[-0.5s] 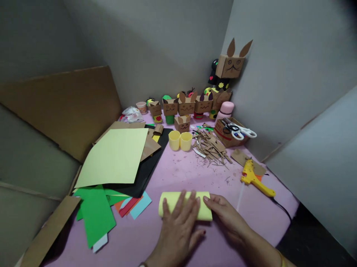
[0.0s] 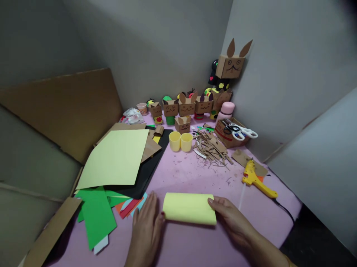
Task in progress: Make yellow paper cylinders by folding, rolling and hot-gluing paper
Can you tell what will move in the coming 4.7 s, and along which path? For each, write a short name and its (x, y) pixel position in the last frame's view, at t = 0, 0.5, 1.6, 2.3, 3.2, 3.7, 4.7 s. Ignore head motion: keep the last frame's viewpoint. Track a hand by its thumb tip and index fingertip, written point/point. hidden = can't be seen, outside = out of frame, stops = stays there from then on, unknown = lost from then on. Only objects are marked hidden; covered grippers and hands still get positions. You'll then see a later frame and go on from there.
rolled yellow paper tube: (190, 208) (191, 209) (199, 205) (186, 206) (188, 202) (191, 212) (200, 189)
left hand: (161, 212)/(159, 195) (183, 208)/(166, 188) (165, 203)/(157, 189) (178, 207)/(166, 189) (172, 202)/(172, 190) (173, 203)/(173, 193) (160, 171)/(159, 167)
right hand: (209, 198)/(198, 202) (200, 215)/(193, 204) (207, 206)/(200, 197) (209, 203)/(204, 207) (226, 195)/(213, 197) (211, 222)/(204, 207) (218, 156)/(212, 163)

